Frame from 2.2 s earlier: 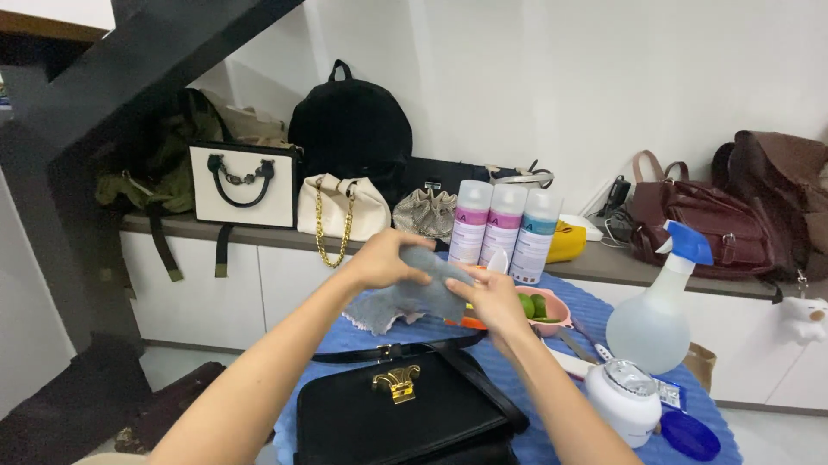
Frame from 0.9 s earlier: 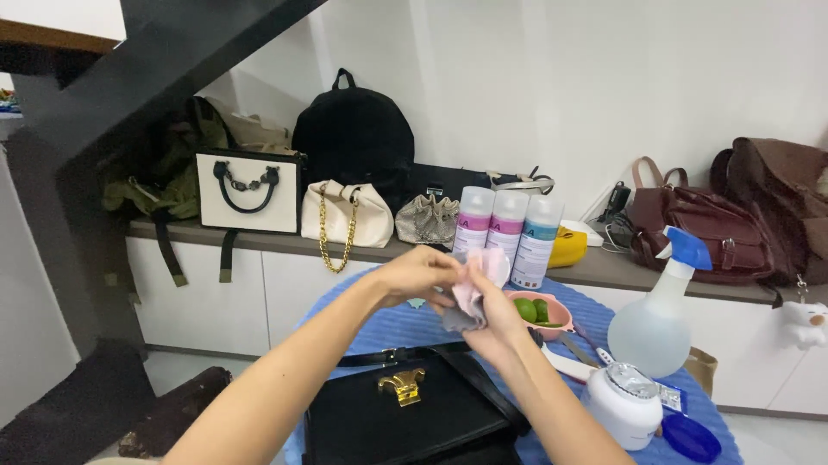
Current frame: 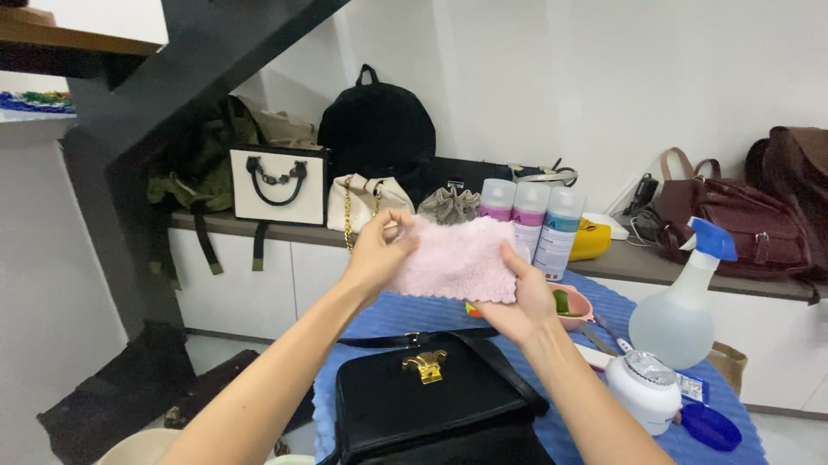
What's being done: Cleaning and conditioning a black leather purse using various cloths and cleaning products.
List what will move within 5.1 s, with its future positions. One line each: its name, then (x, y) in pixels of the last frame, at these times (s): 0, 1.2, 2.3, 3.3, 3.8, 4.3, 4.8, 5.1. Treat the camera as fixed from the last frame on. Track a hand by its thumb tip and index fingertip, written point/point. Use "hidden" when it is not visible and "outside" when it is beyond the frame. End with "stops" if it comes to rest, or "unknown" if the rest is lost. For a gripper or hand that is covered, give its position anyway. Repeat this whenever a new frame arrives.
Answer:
black leather purse with gold clasp: (431, 398) (441, 425) (412, 423) (417, 415) (404, 430) (417, 420) (426, 412) (419, 415)
pink and grey cloth: (453, 260) (553, 315) (437, 433) (431, 440) (426, 387) (394, 419) (381, 420) (463, 378)
left hand: (416, 241)/(410, 224) outside/(351, 341) outside/(345, 348) outside/(346, 357) outside/(347, 355) stops
right hand: (498, 238)/(480, 235) (546, 318)/(526, 308) outside/(419, 419) outside/(404, 436) (434, 342)/(421, 332) outside/(385, 407) outside/(376, 427) (472, 450)/(457, 440)

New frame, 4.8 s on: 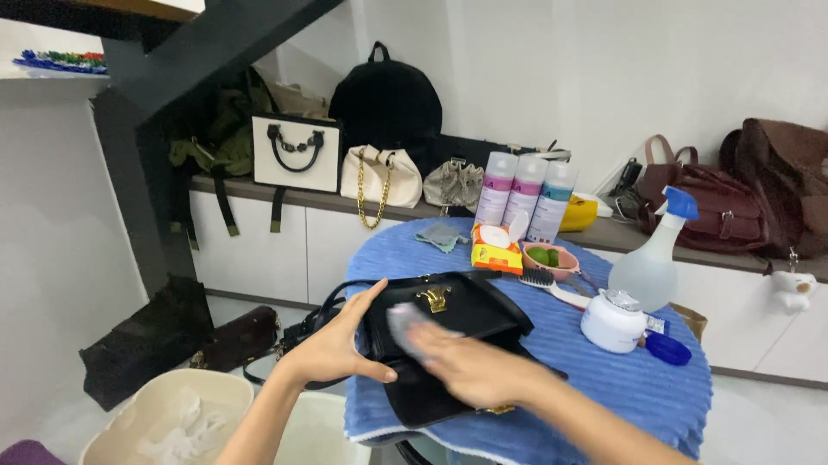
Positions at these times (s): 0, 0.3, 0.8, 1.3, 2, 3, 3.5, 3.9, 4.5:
black leather purse with gold clasp: (440, 336) (435, 338) (443, 338) (446, 332) (446, 332) (446, 332) (439, 353) (451, 343) (449, 341)
pink and grey cloth: (411, 328) (475, 301) (504, 288) (476, 241) (432, 238) stops
green and grey cloth: (441, 236) (441, 236) (441, 236) (448, 234) (454, 233) (526, 256) (476, 318) (527, 270) (536, 370)
left hand: (393, 378)/(384, 279) (396, 374)/(389, 278) (398, 377)/(388, 281) (476, 231)/(463, 229) (452, 255)/(446, 252) (461, 225)/(464, 189) (425, 349)/(419, 259) (428, 338)/(412, 275) (420, 316)/(418, 278)
right hand: (430, 365)/(406, 335) (480, 357)/(469, 350) (518, 291)/(525, 311) (503, 223)/(486, 226) (516, 256)/(505, 253) (537, 239)/(531, 237) (514, 346)/(471, 316) (553, 273)/(540, 285) (560, 351)/(544, 336)

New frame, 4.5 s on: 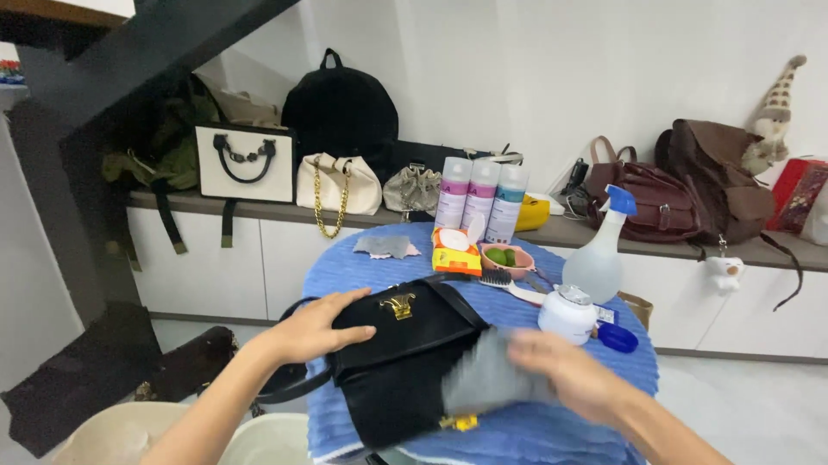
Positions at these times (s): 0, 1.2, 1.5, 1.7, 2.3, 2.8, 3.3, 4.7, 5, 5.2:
black leather purse with gold clasp: (408, 351) (415, 349) (406, 355) (412, 349) (411, 340) (410, 350) (393, 365) (404, 357) (395, 360) (399, 353)
green and grey cloth: (492, 375) (408, 391) (488, 367) (408, 410) (409, 376) (365, 442) (423, 308) (447, 313) (424, 337) (441, 317)
right hand: (512, 354)/(497, 339) outside/(350, 419) outside/(441, 376) outside/(368, 464) (393, 421)/(364, 412) outside (402, 356)/(406, 309) (408, 369)/(439, 316) (393, 399)/(411, 326) (391, 367)/(426, 314)

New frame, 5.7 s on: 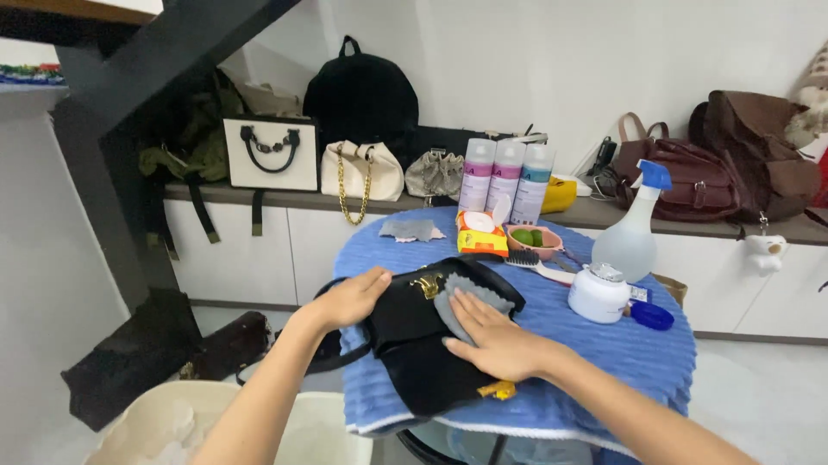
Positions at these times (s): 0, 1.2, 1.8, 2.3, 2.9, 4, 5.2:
black leather purse with gold clasp: (424, 333) (435, 333) (439, 335) (435, 343) (413, 354) (428, 340) (440, 334)
green and grey cloth: (468, 302) (418, 266) (432, 266) (400, 272) (430, 280) (440, 318) (503, 335)
left hand: (388, 275)/(383, 267) (381, 276)/(388, 287) (374, 273)/(382, 284) (378, 275)/(380, 296) (380, 279)/(374, 295) (375, 280)/(379, 297) (381, 279)/(373, 294)
right hand: (446, 341)/(451, 298) (432, 266)/(430, 280) (441, 262)/(443, 277) (409, 278)/(403, 285) (422, 321)/(409, 304) (452, 328)/(442, 328) (510, 347)/(513, 356)

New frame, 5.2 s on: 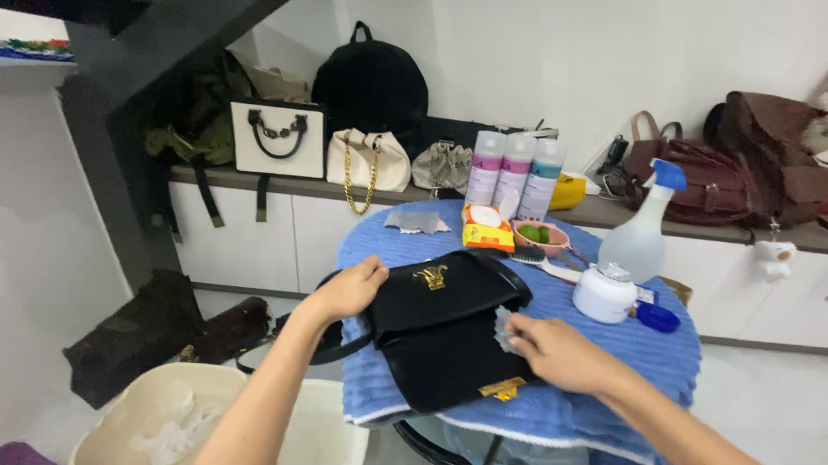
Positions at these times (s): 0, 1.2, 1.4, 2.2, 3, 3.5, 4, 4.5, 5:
black leather purse with gold clasp: (442, 325) (450, 296) (460, 315) (443, 301) (441, 346) (443, 322) (439, 328) (429, 333) (438, 331)
green and grey cloth: (506, 329) (586, 244) (579, 250) (421, 358) (385, 321) (506, 287) (427, 262) (489, 311) (432, 271)
left hand: (385, 268)/(376, 283) (409, 270)/(407, 266) (412, 277)/(410, 275) (414, 303)/(403, 295) (376, 332)/(389, 286) (372, 340)/(392, 290) (363, 338)/(342, 247) (332, 285)/(336, 281) (379, 312)/(371, 274)
right hand: (513, 342)/(516, 351) (607, 202)/(605, 204) (562, 215)/(566, 211) (428, 352)/(423, 358) (395, 312)/(386, 316) (512, 297)/(514, 292) (421, 253)/(416, 226) (457, 289)/(454, 282) (424, 254)/(427, 226)

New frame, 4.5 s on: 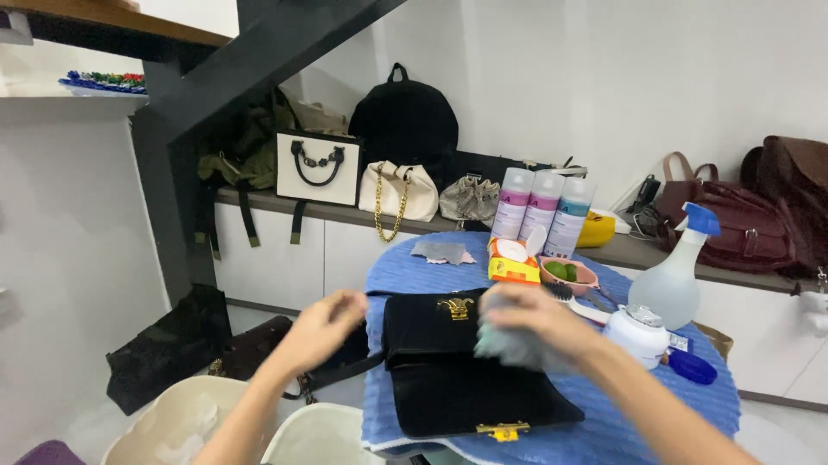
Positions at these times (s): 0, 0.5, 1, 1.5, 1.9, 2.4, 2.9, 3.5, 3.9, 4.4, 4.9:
black leather purse with gold clasp: (455, 359) (464, 358) (445, 365) (459, 350) (476, 352) (485, 337) (483, 339) (485, 339) (484, 348) (516, 339) (520, 355)
green and grey cloth: (515, 341) (459, 298) (427, 308) (407, 327) (560, 323) (582, 338) (585, 347) (609, 361) (618, 333) (602, 306) (596, 314)
left hand: (363, 306)/(367, 303) (407, 335)/(400, 298) (407, 374)/(390, 291) (406, 374)/(392, 291) (452, 411)/(460, 334) (467, 313)/(474, 297) (385, 310)/(349, 301) (381, 209)/(402, 247) (440, 335)/(394, 315) (453, 378)/(444, 285) (449, 382)/(449, 349)
right hand: (484, 318)/(481, 311) (452, 282)/(456, 254) (438, 331)/(423, 300) (431, 343)/(392, 317) (585, 311)/(556, 322) (542, 299)/(543, 308) (538, 314)/(532, 294) (562, 341)/(568, 334) (605, 356)/(593, 315) (600, 299)/(600, 292) (623, 312)/(591, 299)

